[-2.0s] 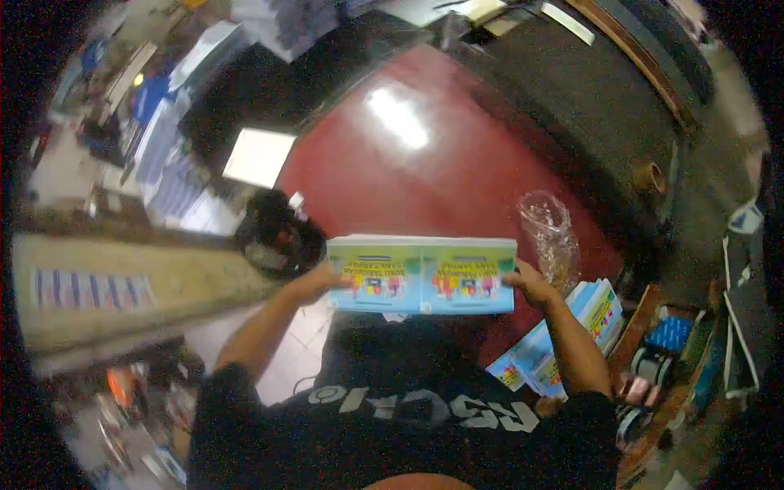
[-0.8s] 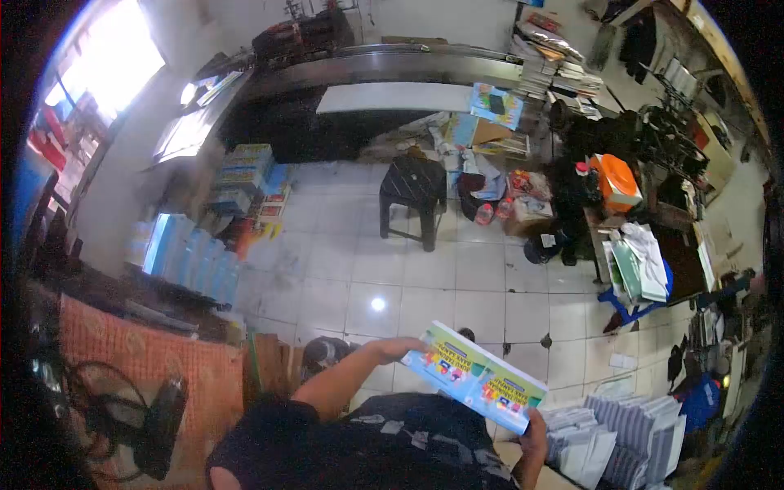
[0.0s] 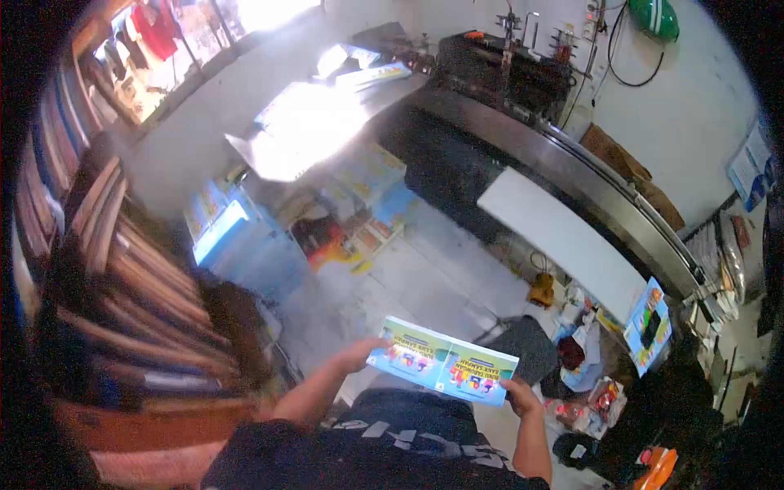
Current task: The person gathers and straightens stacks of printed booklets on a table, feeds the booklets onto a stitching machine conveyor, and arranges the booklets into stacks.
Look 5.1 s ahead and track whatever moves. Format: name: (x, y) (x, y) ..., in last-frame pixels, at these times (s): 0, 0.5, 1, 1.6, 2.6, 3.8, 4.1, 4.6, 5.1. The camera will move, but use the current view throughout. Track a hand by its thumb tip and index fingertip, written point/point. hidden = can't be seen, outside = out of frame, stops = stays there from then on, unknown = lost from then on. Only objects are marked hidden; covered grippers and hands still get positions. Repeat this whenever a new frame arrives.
thick stack of printed booklets: (443, 363) (433, 382) (392, 432) outside (219, 296) stops
thin bundle of blue folded booklets: (371, 76) (371, 76) (371, 76) (371, 76) (371, 76) (122, 237) (129, 247) (157, 271) (161, 263)
left hand: (386, 343)/(393, 349) (399, 336)/(402, 337) (393, 372)/(395, 369) outside (137, 254)/(146, 235) (108, 223)/(112, 207) (93, 226)/(92, 207) (89, 224)/(90, 208) (86, 237)/(83, 211)
right hand: (501, 382)/(497, 374) (475, 427)/(481, 407) (415, 476)/(419, 463) outside/(200, 485) (415, 417)/(419, 420) (398, 448)/(393, 427) (340, 384)/(381, 404) (106, 206)/(117, 173) (99, 194)/(104, 170)

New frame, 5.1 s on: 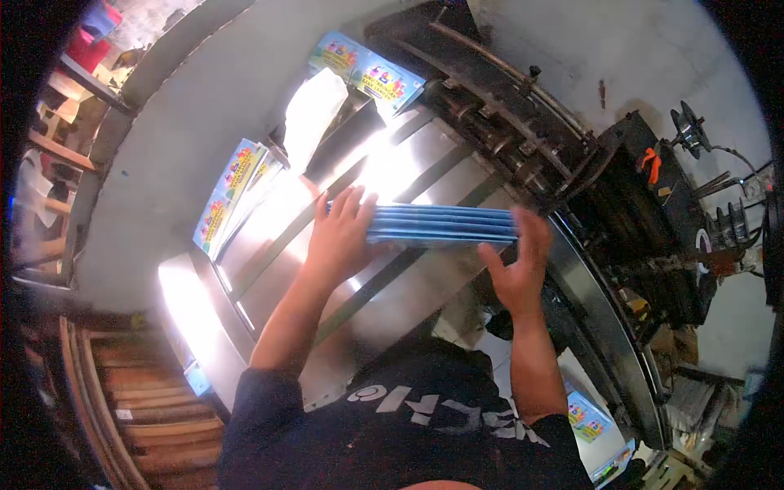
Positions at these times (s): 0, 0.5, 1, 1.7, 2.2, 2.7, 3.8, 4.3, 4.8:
left hand: (386, 246)/(376, 191) (391, 243)/(377, 188) (381, 240)/(402, 209) (376, 235)/(401, 213) (379, 235)/(402, 211) (379, 235)/(402, 211) (377, 234)/(403, 213) (382, 230)/(404, 208) unknown
right hand: (484, 243)/(509, 209) (464, 233)/(460, 219) (459, 224)/(454, 213) (455, 216)/(461, 208) (459, 212)/(465, 205) (457, 211)/(462, 211) (453, 216)/(458, 206) (466, 214)/(468, 202) (472, 195)/(480, 190)

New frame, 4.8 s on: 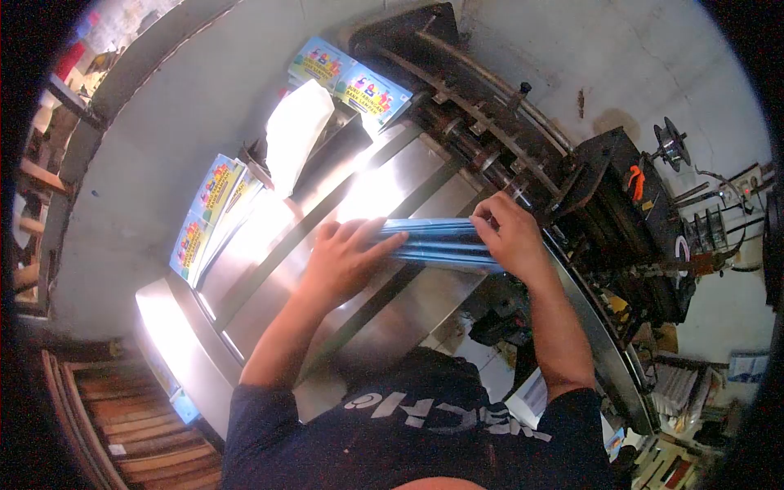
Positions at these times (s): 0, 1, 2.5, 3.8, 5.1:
right hand: (473, 222)/(479, 216) (457, 242)/(466, 230) (480, 241)/(470, 227) (465, 236)/(455, 221) (471, 259)/(456, 248)

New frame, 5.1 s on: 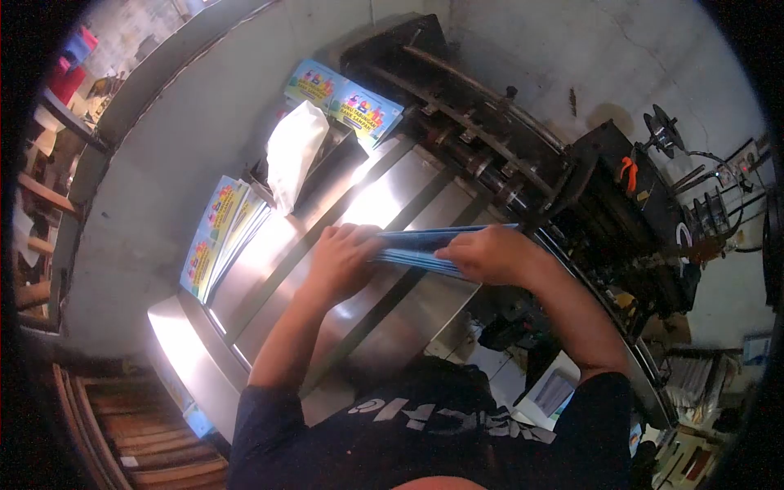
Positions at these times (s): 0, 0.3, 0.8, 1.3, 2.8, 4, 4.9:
thin bundle of blue folded booklets: (419, 247) (421, 245) (423, 236) (426, 236) (428, 265) (439, 314) (448, 335)
left hand: (379, 264)/(383, 241) (380, 263)/(387, 235) (384, 266)/(386, 225) (386, 265)/(388, 224) (378, 267)/(379, 232) (403, 296)/(393, 275) (414, 318)/(399, 292)
right hand: (460, 264)/(445, 255) (464, 266)/(451, 253) (486, 248)/(511, 227) (491, 262)/(489, 251) (475, 283)/(449, 262) (482, 289)/(480, 283) (500, 311)/(483, 282)

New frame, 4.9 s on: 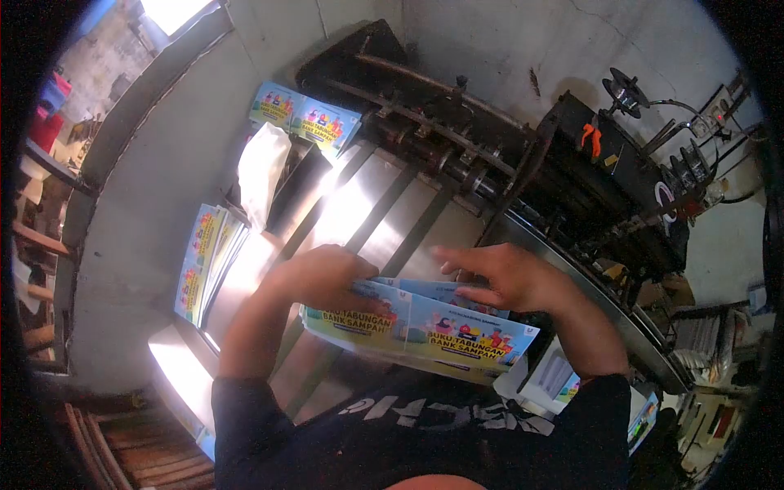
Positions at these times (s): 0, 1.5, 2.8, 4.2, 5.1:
thin bundle of blue folded booklets: (414, 325) (394, 272) (403, 321) (407, 192) (426, 234)
left hand: (379, 312)/(364, 289) (355, 282)/(347, 271) (337, 295)/(349, 292) (348, 157)/(339, 153) (409, 194)/(410, 170)
right hand: (462, 294)/(440, 268) (451, 276)/(441, 245) (513, 287)/(521, 244) (464, 226)/(457, 213) (524, 431)/(528, 418)

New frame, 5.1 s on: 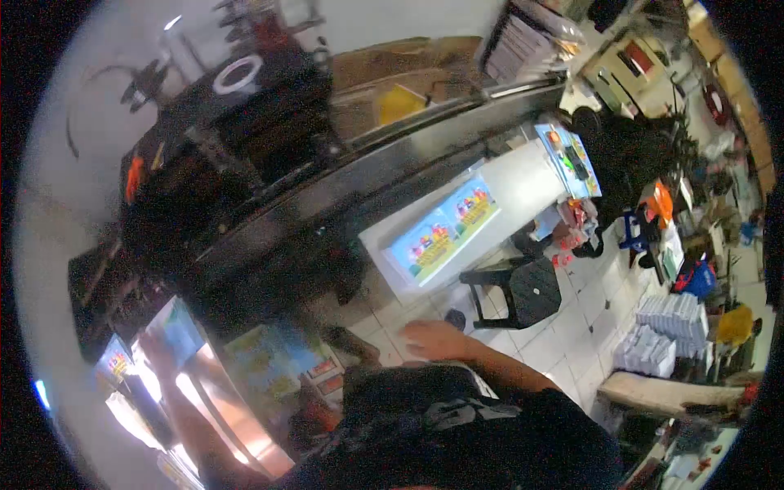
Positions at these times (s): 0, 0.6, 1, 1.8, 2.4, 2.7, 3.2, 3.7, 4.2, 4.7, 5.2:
thick stack of printed booklets: (443, 230) (443, 230) hidden hidden (449, 231) (478, 230) (467, 231) (454, 233) (468, 229) (500, 216) (504, 206)
black plastic stool: (519, 293) (561, 279) (554, 276) hidden hidden hidden hidden hidden hidden hidden hidden
left hand: (159, 341)/(144, 330) (334, 283)/(328, 281) unknown
right hand: (412, 351)/(405, 336) (562, 298)/(561, 295) (566, 284)/(567, 284) (554, 267)/(552, 276) (552, 261)/(548, 265) (557, 234)/(551, 236) (502, 189)/(484, 193) (493, 183)/(474, 189) (509, 184)/(493, 186) (544, 207)/(532, 207) (534, 212)/(538, 190)

